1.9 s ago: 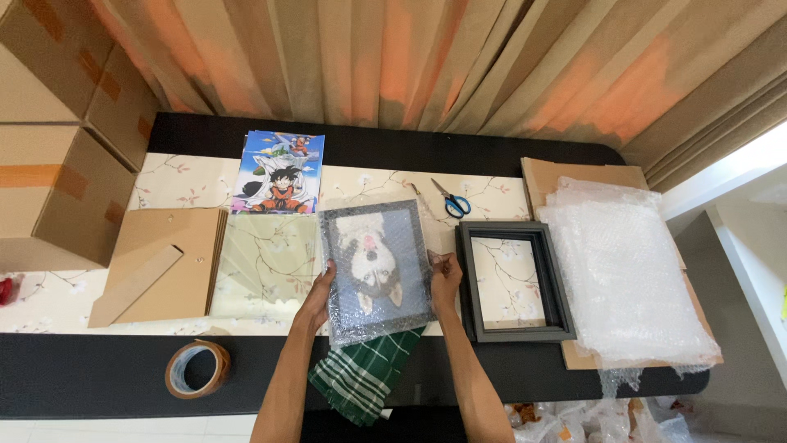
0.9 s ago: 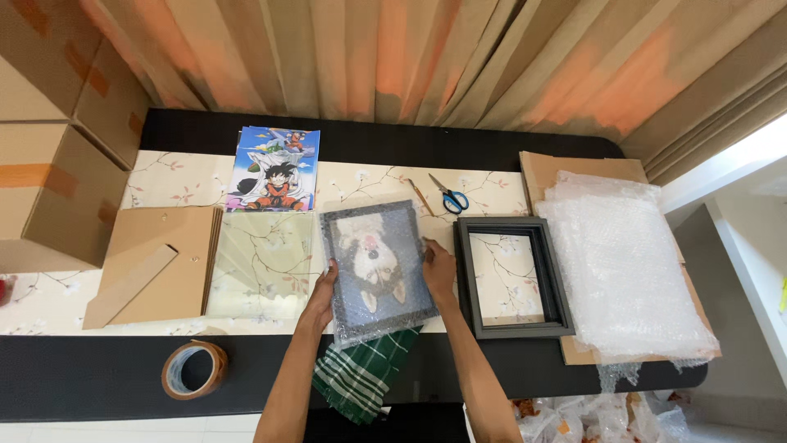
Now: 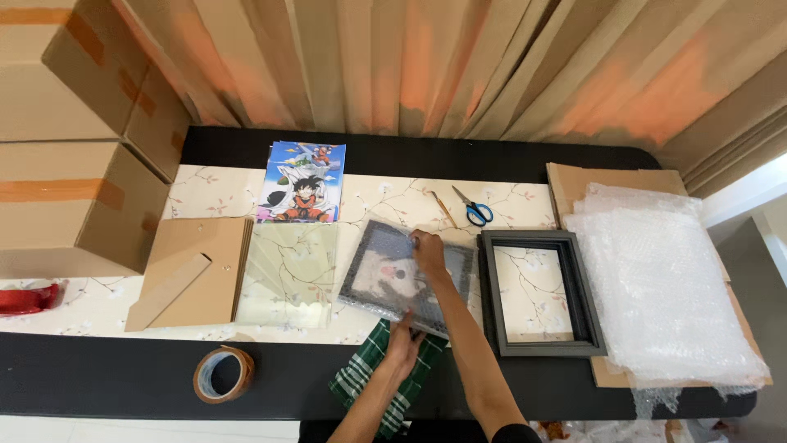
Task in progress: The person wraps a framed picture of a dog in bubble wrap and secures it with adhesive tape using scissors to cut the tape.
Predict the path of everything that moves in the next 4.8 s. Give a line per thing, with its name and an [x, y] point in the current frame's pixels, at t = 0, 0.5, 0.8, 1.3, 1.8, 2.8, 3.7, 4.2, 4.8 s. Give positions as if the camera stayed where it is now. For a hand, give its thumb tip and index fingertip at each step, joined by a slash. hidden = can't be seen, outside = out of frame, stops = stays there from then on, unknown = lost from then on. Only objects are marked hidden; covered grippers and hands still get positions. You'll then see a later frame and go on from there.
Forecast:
left hand: [410, 311]/[404, 305] [381, 298]/[383, 299] [368, 246]/[377, 221] [376, 232]/[383, 218] [374, 231]/[379, 230] [362, 270]/[371, 256] [370, 239]/[373, 232] [366, 254]/[377, 248] [344, 287]/[355, 277]
right hand: [421, 242]/[408, 240] [422, 264]/[414, 245] [448, 246]/[438, 227] [458, 240]/[454, 237] [449, 243]/[443, 235] [447, 279]/[444, 264] [445, 239]/[446, 240] [450, 254]/[440, 245] [443, 281]/[439, 267]

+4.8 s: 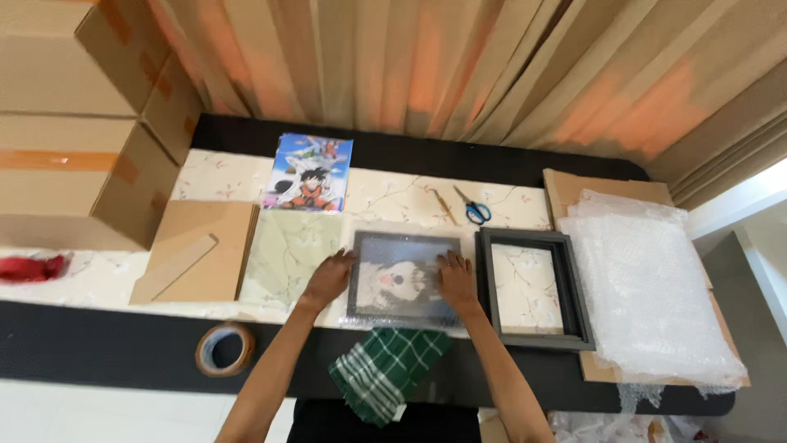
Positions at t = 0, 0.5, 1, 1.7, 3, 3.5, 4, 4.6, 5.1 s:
roll of brown tape: [225, 348] [225, 348] [224, 351] [286, 311] [342, 288] [353, 294] [373, 288] [393, 290] [395, 271]
left hand: [347, 270]/[358, 262] [231, 307]/[239, 299] [198, 349]/[204, 333] [286, 291]/[287, 290] [354, 280]/[364, 271] [347, 285]/[352, 281] [365, 282]/[361, 278] [368, 287]/[382, 246] [410, 247]/[407, 254]
right hand: [442, 271]/[438, 258] [321, 301]/[316, 298] [247, 332]/[233, 328] [290, 292]/[284, 286] [381, 264]/[382, 267] [387, 261]/[388, 265] [398, 269]/[380, 264] [393, 263]/[383, 258] [423, 221]/[426, 198]

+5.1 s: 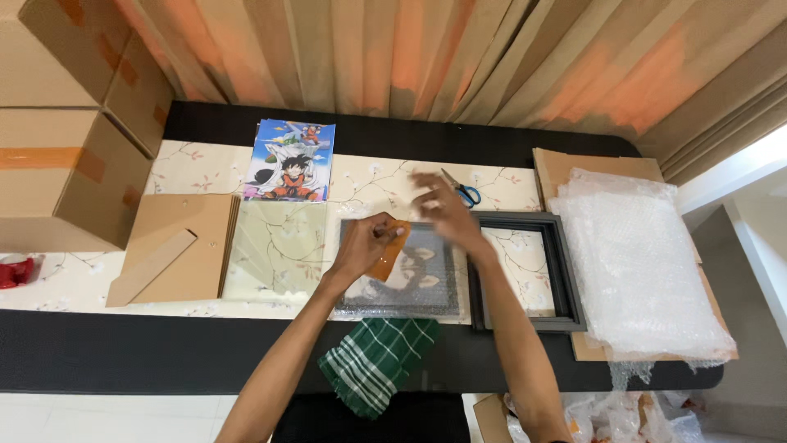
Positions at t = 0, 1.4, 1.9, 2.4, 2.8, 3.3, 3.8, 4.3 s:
roll of brown tape: [382, 258] [412, 187] [409, 185] stops
blue-handled scissors: [461, 190] [467, 179] [456, 178] [442, 171] [438, 167] stops
left hand: [396, 234]/[393, 241] [421, 160]/[421, 160] [420, 156]/[422, 156] [418, 152]/[419, 154] [419, 151]/[421, 154] [418, 154]/[420, 157] [418, 154]/[419, 156] [420, 143]/[421, 146]
right hand: [407, 207]/[410, 182] [470, 195]/[478, 180] [456, 193]/[464, 178] [444, 186]/[450, 171] [443, 181]/[446, 167] [446, 180]/[448, 172] [437, 184]/[443, 173] [444, 185]/[447, 176]

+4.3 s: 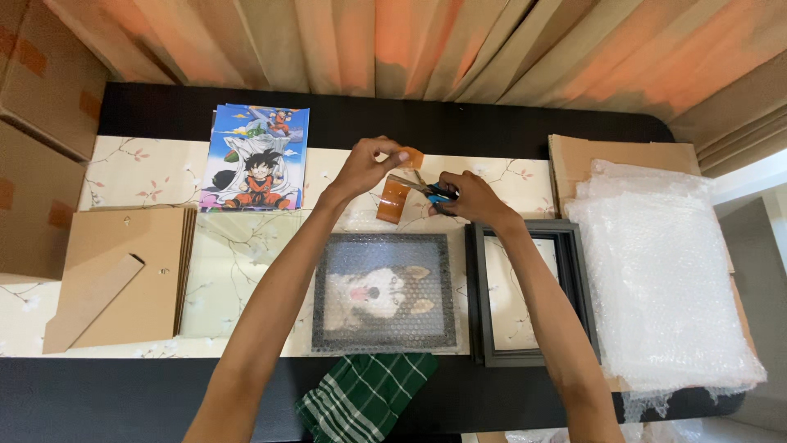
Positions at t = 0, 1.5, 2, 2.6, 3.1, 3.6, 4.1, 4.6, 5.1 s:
roll of brown tape: [392, 202] [394, 178] stops
blue-handled scissors: [427, 190] [460, 189] [440, 191] [462, 203] stops
cut piece of brown tape: [411, 158] [378, 187] [369, 193] [360, 221] [353, 229] [344, 218] [341, 224] [350, 217] [342, 219]
left hand: [408, 156]/[409, 160] [378, 190]/[381, 189] [371, 196]/[369, 198] [355, 214]/[354, 194] [350, 227]/[336, 192] [343, 218]/[334, 191] [337, 211]/[336, 197] [328, 225]/[326, 214] [313, 236]/[318, 237]
right hand: [439, 207]/[443, 195] [473, 202]/[472, 198] [432, 192]/[437, 196] [380, 212]/[380, 217] [368, 220]/[368, 222] [370, 221]/[375, 204] [358, 223]/[355, 229] [362, 215]/[360, 211] [353, 217]/[350, 216]

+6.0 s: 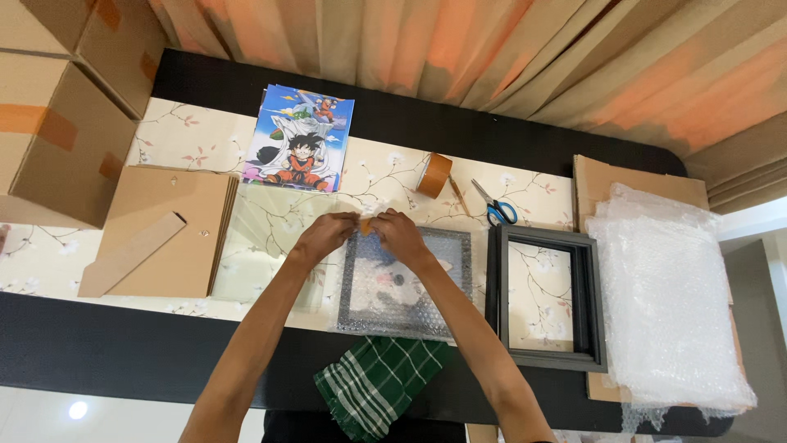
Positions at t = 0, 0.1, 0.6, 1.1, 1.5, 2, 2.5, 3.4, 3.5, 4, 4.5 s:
roll of brown tape: [434, 175] [434, 175] [434, 175] [434, 175] [434, 175] [434, 175] [435, 182] [432, 194] [432, 194] [426, 194] [428, 210]
left hand: [351, 229]/[356, 231] [351, 227]/[354, 229] [362, 223]/[367, 220] [360, 222]/[363, 222] [355, 228]/[368, 225] [372, 215]/[386, 208] [422, 195]/[422, 184] [409, 216]/[413, 219] [407, 217]/[412, 219] [402, 215]/[409, 216] [440, 228]/[441, 192]
right hand: [378, 231]/[374, 234] [376, 233]/[371, 235] [375, 235]/[373, 235] [360, 264]/[363, 253] [357, 273]/[360, 245] [443, 215]/[440, 208] [437, 196]/[441, 192] [459, 197]/[463, 175] [444, 199]/[447, 177] [441, 199]/[440, 198] [438, 205]/[446, 197]

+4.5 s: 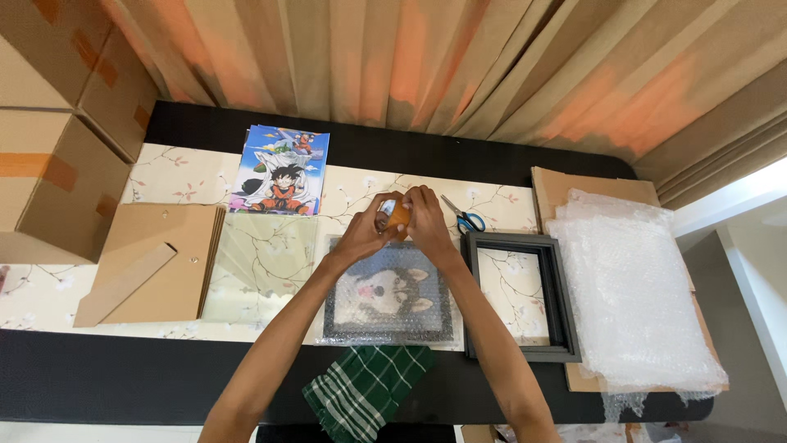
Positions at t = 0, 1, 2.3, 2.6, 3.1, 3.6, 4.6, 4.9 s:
roll of brown tape: [392, 218] [393, 226] [378, 210] [381, 206] [382, 219] [388, 221] [384, 199] [386, 199]
blue-handled scissors: [464, 217] [464, 217] [464, 217] [464, 217] [464, 217] [464, 217] [457, 216] [464, 193]
left hand: [400, 229]/[399, 199] [398, 216]/[398, 207] [393, 179]/[393, 173] [392, 175]/[392, 171] [385, 181]/[381, 178] [391, 187]/[388, 183] [394, 172]/[392, 169] [398, 174]/[396, 171]
right hand: [400, 212]/[405, 205] [401, 208]/[399, 200] [403, 206]/[386, 211] [384, 213]/[386, 216] [387, 215]/[397, 228] [393, 222]/[401, 231] [465, 227]/[473, 217] [467, 206]/[479, 196]

